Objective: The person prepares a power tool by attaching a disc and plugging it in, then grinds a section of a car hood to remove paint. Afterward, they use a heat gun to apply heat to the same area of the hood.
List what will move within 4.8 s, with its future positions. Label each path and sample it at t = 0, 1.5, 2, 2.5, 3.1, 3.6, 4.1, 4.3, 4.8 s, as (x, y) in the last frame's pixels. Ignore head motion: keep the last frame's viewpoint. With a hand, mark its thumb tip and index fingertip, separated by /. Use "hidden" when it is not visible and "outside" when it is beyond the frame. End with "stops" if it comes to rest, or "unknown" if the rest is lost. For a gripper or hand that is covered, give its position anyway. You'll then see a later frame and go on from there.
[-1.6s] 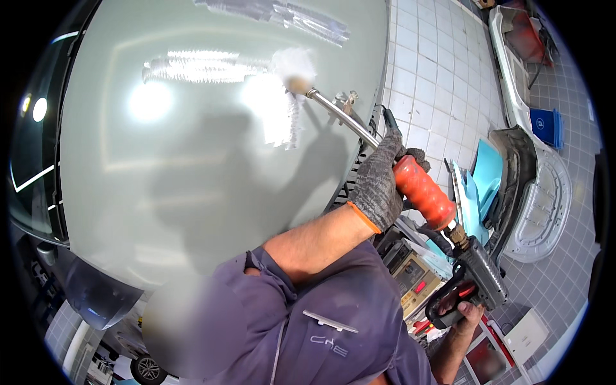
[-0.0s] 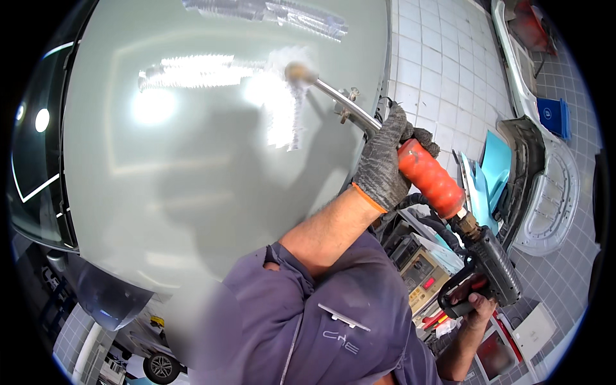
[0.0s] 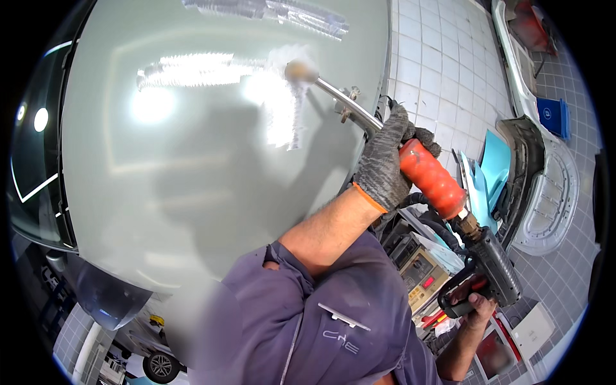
dent puller gun with orange slide hammer: (433, 180) (447, 192) (437, 171) (412, 209) (436, 199) (420, 181) (397, 227) (437, 227) (428, 192)
left hand: (402, 109)/(412, 130) (410, 120)/(423, 145) (404, 103)/(414, 123) (369, 122)/(388, 151) (399, 127)/(412, 148) (385, 117)/(397, 134) (376, 155)/(373, 183) (418, 156)/(420, 179) (404, 127)/(413, 139)
right hand: (471, 299)/(475, 275) (479, 312)/(472, 297) (480, 306)/(471, 295) (446, 311)/(458, 297) (472, 310)/(472, 291) (471, 311)/(469, 292) (436, 318)/(448, 302) (462, 324)/(467, 293) (458, 310)/(464, 283)

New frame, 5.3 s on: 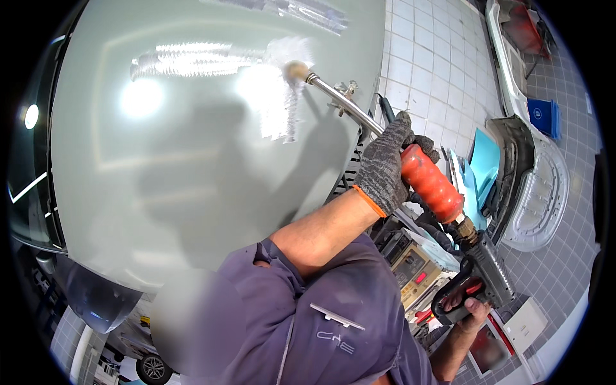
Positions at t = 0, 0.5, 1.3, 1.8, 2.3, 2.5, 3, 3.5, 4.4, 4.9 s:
dent puller gun with orange slide hammer: (432, 185) (420, 189) (430, 181) (426, 182) (423, 187) (436, 189) (429, 190) (420, 195) (427, 191) (439, 229)
left hand: (404, 118)/(413, 131) (389, 123)/(401, 146) (401, 117)/(411, 131) (395, 118)/(409, 136) (401, 126)/(408, 141) (405, 129)/(415, 149) (401, 126)/(407, 148) (398, 130)/(405, 153) (402, 126)/(412, 143) (437, 168)/(443, 188)
right hand: (468, 301)/(469, 272) (452, 303)/(449, 283) (463, 293)/(465, 270) (458, 295)/(461, 267) (448, 302)/(450, 282) (464, 295)/(465, 270) (464, 297)/(464, 277) (449, 307)/(452, 285) (458, 301)/(462, 278) (454, 323)/(466, 290)

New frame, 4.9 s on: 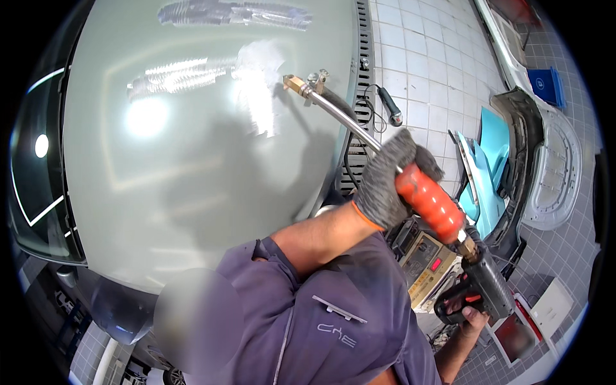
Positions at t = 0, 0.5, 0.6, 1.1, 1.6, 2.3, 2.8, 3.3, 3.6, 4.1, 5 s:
dent puller gun with orange slide hammer: (430, 204) (405, 175) (407, 175) (401, 170) (395, 205) (409, 171) (401, 170) (398, 193) (453, 240) (491, 332) (475, 287)
left hand: (406, 135)/(419, 155) (368, 114)/(377, 123) (370, 114)/(378, 121) (357, 106)/(367, 119) (365, 137)/(363, 160) (368, 101)/(379, 118) (369, 109)/(380, 123) (380, 151)/(372, 154) (417, 158)/(433, 167) (513, 321)/(511, 320) (435, 217)/(438, 200)
right hand: (464, 309)/(475, 272) (456, 290)/(462, 265) (458, 293)/(463, 271) (457, 293)/(469, 257) (447, 301)/(458, 279) (460, 289)/(470, 258) (451, 288)/(459, 266) (428, 285)/(434, 262) (423, 298)/(423, 278) (436, 373)/(440, 358) (445, 319)/(437, 318)

